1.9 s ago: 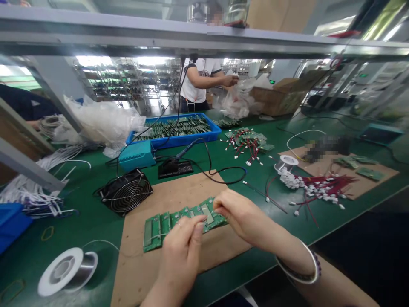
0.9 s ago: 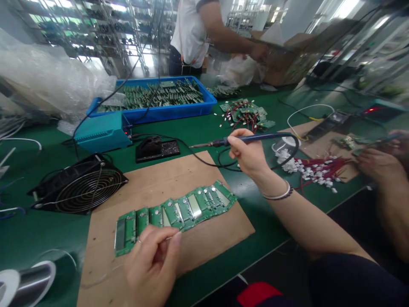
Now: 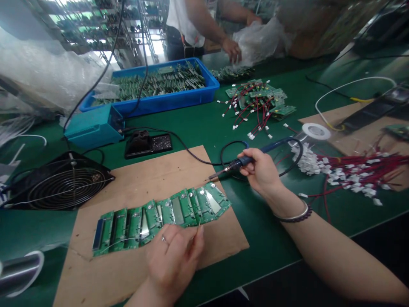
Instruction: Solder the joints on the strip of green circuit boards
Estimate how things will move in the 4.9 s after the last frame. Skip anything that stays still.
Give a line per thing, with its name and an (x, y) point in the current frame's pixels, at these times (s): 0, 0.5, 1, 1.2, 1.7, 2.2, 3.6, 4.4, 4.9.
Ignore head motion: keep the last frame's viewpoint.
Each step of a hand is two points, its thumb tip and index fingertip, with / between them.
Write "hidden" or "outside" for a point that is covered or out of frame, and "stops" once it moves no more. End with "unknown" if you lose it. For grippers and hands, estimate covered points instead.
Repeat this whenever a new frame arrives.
blue-handled soldering iron: (246, 159) (235, 171) (229, 175) (228, 177) (228, 179) (230, 180) (231, 181) (231, 181) (234, 180)
strand of solder wire: (195, 235) (195, 232) (197, 223) (201, 223) (203, 218) (204, 220) (204, 217) (204, 213) (203, 211)
left hand: (196, 227)/(197, 237) (189, 227)/(191, 246) (190, 222)/(192, 237) (195, 221)/(196, 234) (197, 220)/(198, 233) (199, 221)/(200, 236) (199, 219)/(201, 234) (200, 216)/(201, 229) (200, 214)/(201, 227)
right hand: (243, 151)/(241, 157) (239, 162)/(236, 168) (235, 165)/(233, 172) (235, 166)/(233, 173) (236, 167)/(232, 173) (238, 167)/(235, 173) (236, 166)/(234, 172) (236, 165)/(234, 171) (239, 163)/(236, 169)

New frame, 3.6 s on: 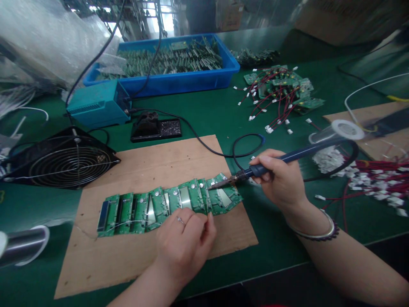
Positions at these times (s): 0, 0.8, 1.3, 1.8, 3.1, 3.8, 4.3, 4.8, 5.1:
blue-handled soldering iron: (258, 170) (258, 168) (260, 166) (256, 169) (236, 191) (238, 178) (239, 183) (248, 186) (235, 188)
black fan with wire grille: (66, 159) (66, 159) (66, 159) (66, 159) (66, 159) (80, 180) (58, 188) (124, 176) (125, 178)
strand of solder wire: (208, 214) (209, 210) (208, 208) (207, 205) (211, 204) (123, 249) stops
left hand: (206, 214)/(205, 231) (207, 211)/(206, 226) (207, 209)/(206, 223) (207, 206)/(206, 220) (209, 227)/(209, 221) (28, 185)/(32, 174) (106, 192)/(111, 175) (141, 160)/(129, 146) (164, 198)/(161, 190)
right hand: (258, 159)/(254, 166) (257, 159)/(253, 166) (261, 157)/(257, 163) (255, 158)/(251, 166) (230, 196)/(223, 192) (225, 187)/(224, 168) (229, 191)/(227, 174) (236, 195)/(234, 178) (229, 195)/(224, 179)

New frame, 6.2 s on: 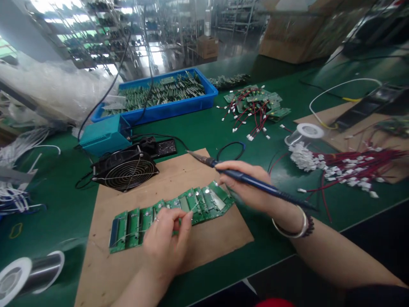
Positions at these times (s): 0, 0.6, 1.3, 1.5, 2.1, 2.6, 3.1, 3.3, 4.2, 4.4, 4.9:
blue-handled soldering iron: (231, 173) (244, 167) (245, 163) (243, 165) (244, 166) (244, 167) (244, 169) (245, 168) (246, 170) stops
strand of solder wire: (190, 211) (211, 231) (218, 211) (218, 209) (218, 211) (215, 208) (209, 205) (208, 204) stops
left hand: (187, 213)/(186, 221) (210, 234)/(208, 248) (216, 214)/(214, 228) (217, 209)/(215, 224) (217, 214)/(215, 229) (214, 208)/(212, 222) (208, 203)/(207, 218) (206, 203)/(205, 217) (204, 205)/(202, 217) stops
right hand: (221, 179)/(216, 170) (244, 156)/(242, 164) (244, 155)/(241, 161) (242, 157)/(240, 163) (243, 157)/(243, 163) (243, 158)/(241, 165) (242, 160)/(241, 167) (244, 160)/(241, 166) stops

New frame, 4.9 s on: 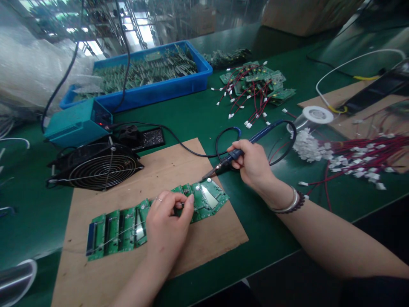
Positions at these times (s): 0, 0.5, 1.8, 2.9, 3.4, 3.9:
blue-handled soldering iron: (236, 153) (236, 154) (237, 158) (228, 185) (234, 165) (240, 163)
strand of solder wire: (190, 194) (189, 195) (191, 195) (198, 214) (192, 220) (199, 221)
left hand: (187, 195)/(186, 207) (186, 195)/(185, 206) (186, 195)/(185, 198) (196, 213)/(193, 220) (186, 221)/(186, 233) (196, 220)/(195, 234)
right hand: (234, 143)/(232, 150) (235, 144)/(234, 152) (235, 148)/(232, 156) (211, 193)/(201, 184) (219, 170)/(211, 155) (237, 151)/(234, 160)

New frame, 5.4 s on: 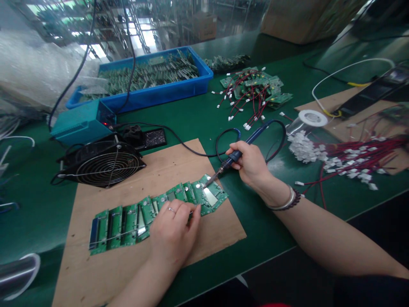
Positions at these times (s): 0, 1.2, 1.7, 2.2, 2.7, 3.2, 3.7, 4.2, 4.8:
blue-handled soldering iron: (235, 155) (235, 157) (256, 149) (262, 193) (257, 192) (262, 189) (222, 224) (224, 234) (258, 224)
strand of solder wire: (199, 205) (201, 204) (205, 212) (201, 209) (202, 207) (203, 210) (205, 232) (151, 285) (205, 246)
left hand: (195, 204)/(194, 215) (199, 204)/(197, 214) (202, 215)/(202, 219) (198, 210)/(198, 216) (199, 208)/(199, 213) (201, 211)/(201, 215) (198, 237)/(202, 238) (125, 300)/(133, 303) (192, 255)/(201, 256)
right hand: (232, 145)/(230, 153) (232, 147)/(229, 155) (254, 138)/(244, 142) (265, 179)/(257, 185) (260, 179)/(252, 185) (272, 183)/(259, 183) (209, 227)/(202, 223) (220, 243)/(211, 246) (247, 230)/(245, 216)

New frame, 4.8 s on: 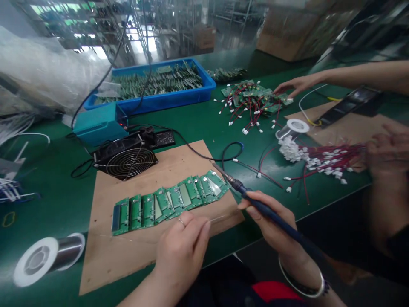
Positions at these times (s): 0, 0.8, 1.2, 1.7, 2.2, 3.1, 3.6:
blue-handled soldering iron: (254, 202) (242, 151) stops
strand of solder wire: (213, 219) (206, 183) (207, 181) stops
left hand: (204, 223)/(210, 226) (202, 182)/(202, 191) (202, 179)/(202, 189) (203, 179)/(202, 189) (203, 178)/(203, 187) stops
right hand: (246, 208)/(244, 197) (241, 142)/(238, 151) (241, 142)/(236, 151) (242, 142)/(238, 150) (241, 143)/(237, 150) stops

